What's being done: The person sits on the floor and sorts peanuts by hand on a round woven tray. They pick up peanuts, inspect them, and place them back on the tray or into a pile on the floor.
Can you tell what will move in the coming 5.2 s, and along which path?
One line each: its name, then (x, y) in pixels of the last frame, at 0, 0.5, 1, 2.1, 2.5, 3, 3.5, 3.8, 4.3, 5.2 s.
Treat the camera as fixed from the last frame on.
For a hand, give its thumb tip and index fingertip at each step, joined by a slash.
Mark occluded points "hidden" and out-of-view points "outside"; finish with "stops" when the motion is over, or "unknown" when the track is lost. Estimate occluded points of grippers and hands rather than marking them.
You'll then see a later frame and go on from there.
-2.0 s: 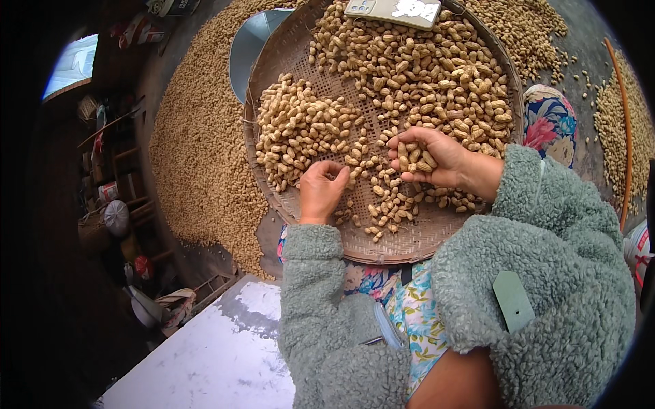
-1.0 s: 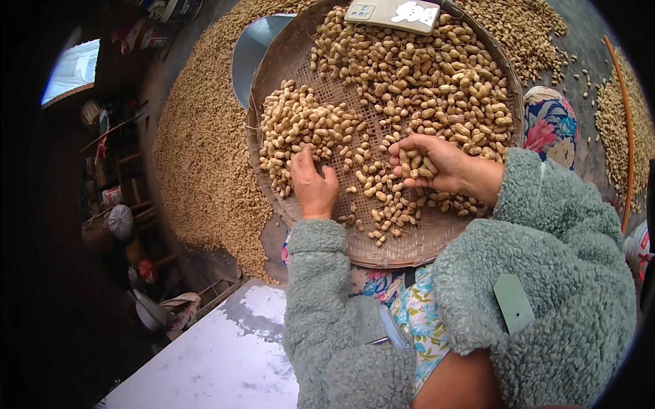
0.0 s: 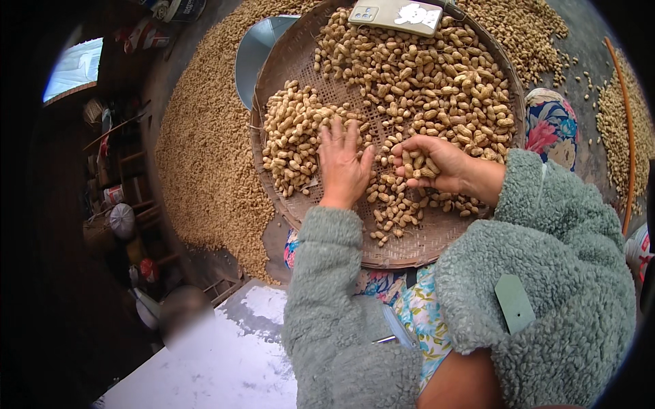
handful of peanuts: (419, 166) (420, 163) (421, 165) (420, 167) (419, 164) (421, 163) (420, 161) (419, 162) (400, 222) (332, 302)
left hand: (371, 147)/(354, 119) (383, 195)/(383, 185) (350, 148)/(345, 146) (321, 162)/(322, 164) (325, 170)/(325, 171) (319, 155)/(325, 155) (327, 158)/(330, 161) (340, 174)/(339, 173) (385, 197)/(401, 200) (319, 303)/(320, 294)
right hand: (404, 144)/(395, 152) (405, 142)/(396, 151) (405, 141)/(396, 151) (404, 145)/(395, 155) (404, 142)/(395, 151) (404, 143)/(396, 150) (405, 141)/(395, 150) (404, 142)/(393, 151) (393, 168)/(390, 174) (426, 234)/(404, 227)

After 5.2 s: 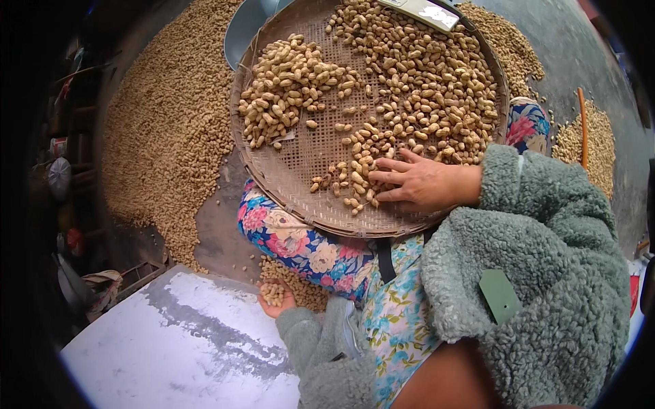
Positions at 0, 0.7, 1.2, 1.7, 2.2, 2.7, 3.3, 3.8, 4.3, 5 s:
left hand: (258, 294)/(260, 283) (217, 175)/(209, 166) (253, 166)/(250, 159) (272, 196)/(263, 189) (248, 152)/(235, 154) (248, 164)/(255, 172) (286, 194)/(274, 172) (343, 197)/(341, 163) (315, 202)/(309, 183) (376, 189)/(377, 180)
right hand: (404, 208)/(380, 200) (389, 221)/(368, 206) (457, 217)/(447, 211) (482, 193)/(473, 194) (491, 66)/(499, 54) (488, 71)/(488, 69) (415, 91)/(404, 64) (432, 167)/(414, 163) (404, 194)/(379, 179) (391, 169)/(392, 163)

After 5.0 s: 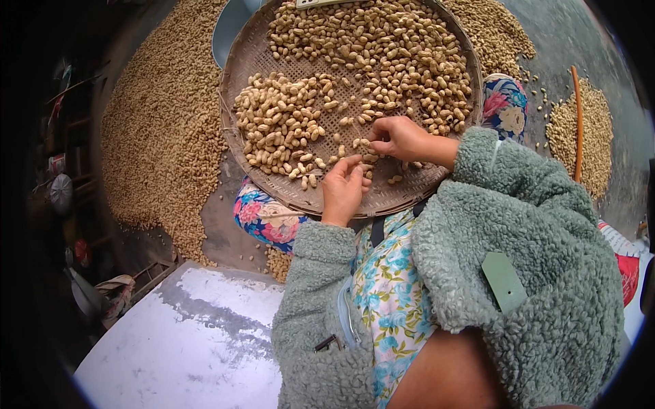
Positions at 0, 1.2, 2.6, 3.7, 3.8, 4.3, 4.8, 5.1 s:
left hand: (361, 167)/(362, 158) (394, 194)/(387, 193) (341, 151)/(336, 154) (345, 169)/(338, 165) (337, 166)/(334, 165) (347, 163)/(345, 151) (303, 178)/(298, 166) (288, 173)/(287, 164)
right hand: (374, 146)/(375, 140) (394, 170)/(391, 165) (386, 133)/(389, 140) (363, 159)/(365, 150) (363, 158)/(366, 149) (379, 141)/(381, 150) (367, 124)/(371, 130) (376, 110)/(372, 102)

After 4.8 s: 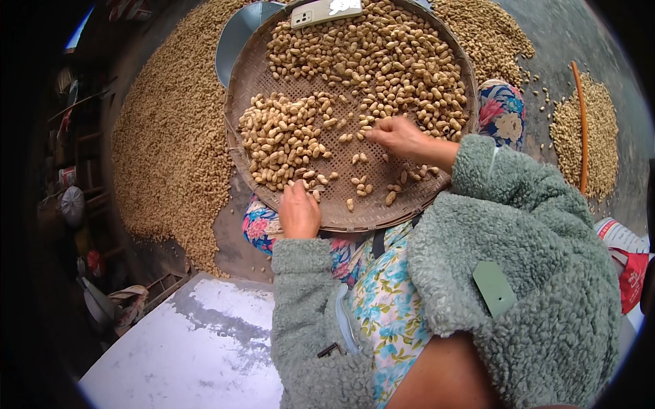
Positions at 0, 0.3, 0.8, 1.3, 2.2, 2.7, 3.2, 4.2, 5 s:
handful of peanuts: (403, 165) (408, 165) (418, 167) (376, 174) (391, 168) (383, 180) (383, 178) (387, 169) (394, 167)
left hand: (308, 191)/(303, 180) (293, 187)/(293, 178) (306, 177)/(305, 173) (310, 175)/(309, 171) (314, 196)/(303, 197) (310, 186)/(303, 184) (320, 192)/(311, 192) (292, 191)/(279, 169) (326, 193)/(318, 194)
right hand: (368, 137)/(373, 143) (376, 123)/(373, 115) (405, 146)/(398, 166) (363, 156)/(354, 170) (370, 154)/(371, 163) (366, 167)/(362, 177) (367, 164)/(362, 176) (372, 150)/(361, 161) (382, 147)/(369, 158)

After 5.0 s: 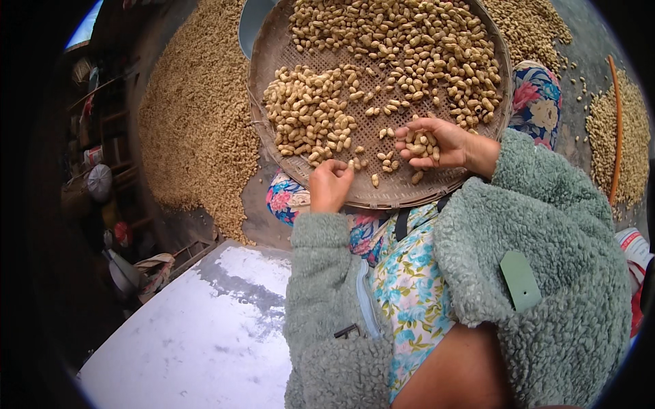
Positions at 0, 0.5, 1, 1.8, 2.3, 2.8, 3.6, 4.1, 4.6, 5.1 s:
handful of peanuts: (422, 145) (414, 151) (416, 148) (417, 148) (418, 147) (420, 147) (417, 146) (421, 151) (409, 147) (407, 163)
few peanuts in shells: hidden hidden hidden hidden (313, 167) hidden hidden (331, 166) (374, 169) (377, 182)
pale dry stalk scrap: hidden hidden hidden (336, 139) (339, 135) (286, 118) hidden hidden hidden hidden
left hand: (351, 168)/(343, 169) (326, 157)/(323, 146) (345, 160)/(340, 152) (342, 165)/(335, 164) (308, 155)/(310, 156) (288, 134)/(290, 136) (318, 153)/(317, 148) (326, 147)/(341, 142) (375, 158)/(378, 167) (394, 177)/(390, 179)
right hand: (409, 124)/(396, 135) (402, 130)/(388, 143) (403, 129)/(391, 141) (402, 129)/(391, 140) (404, 129)/(394, 139) (405, 127)/(395, 137) (403, 128)/(394, 137) (400, 132)/(394, 141) (390, 156)/(390, 158) (396, 175)/(398, 169)

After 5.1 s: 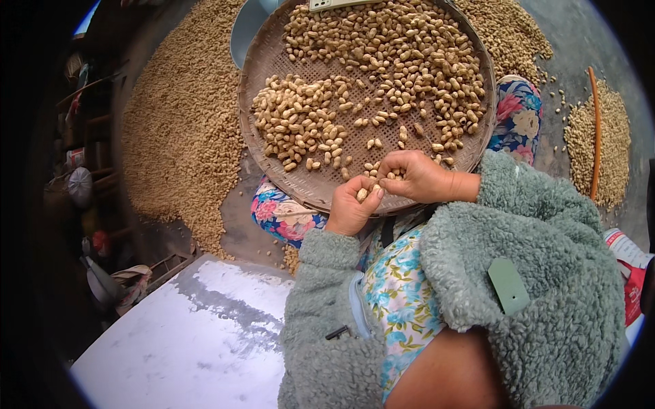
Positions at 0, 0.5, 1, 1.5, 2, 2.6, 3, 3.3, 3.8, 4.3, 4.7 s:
handful of peanuts: (394, 174) (374, 192) (353, 212) (318, 282) hidden hidden hidden hidden hidden hidden hidden
left hand: (382, 188)/(378, 190) (371, 191)/(386, 187) (346, 198)/(354, 188) (300, 277)/(306, 274) (244, 231)/(242, 226) (332, 158)/(326, 155) (302, 155)/(297, 148) (333, 156)/(326, 150) (328, 152)/(322, 145) (335, 149)/(329, 142) (326, 149)/(321, 144)
right hand: (383, 186)/(385, 180) (406, 131)/(402, 120) (344, 199)/(339, 194) (350, 142)/(341, 136) (332, 145)/(333, 138) (342, 133)/(345, 125) (334, 122)/(342, 118) (338, 120)/(344, 122) (331, 118)/(335, 109) (321, 125)/(325, 118) (328, 103)/(335, 111)

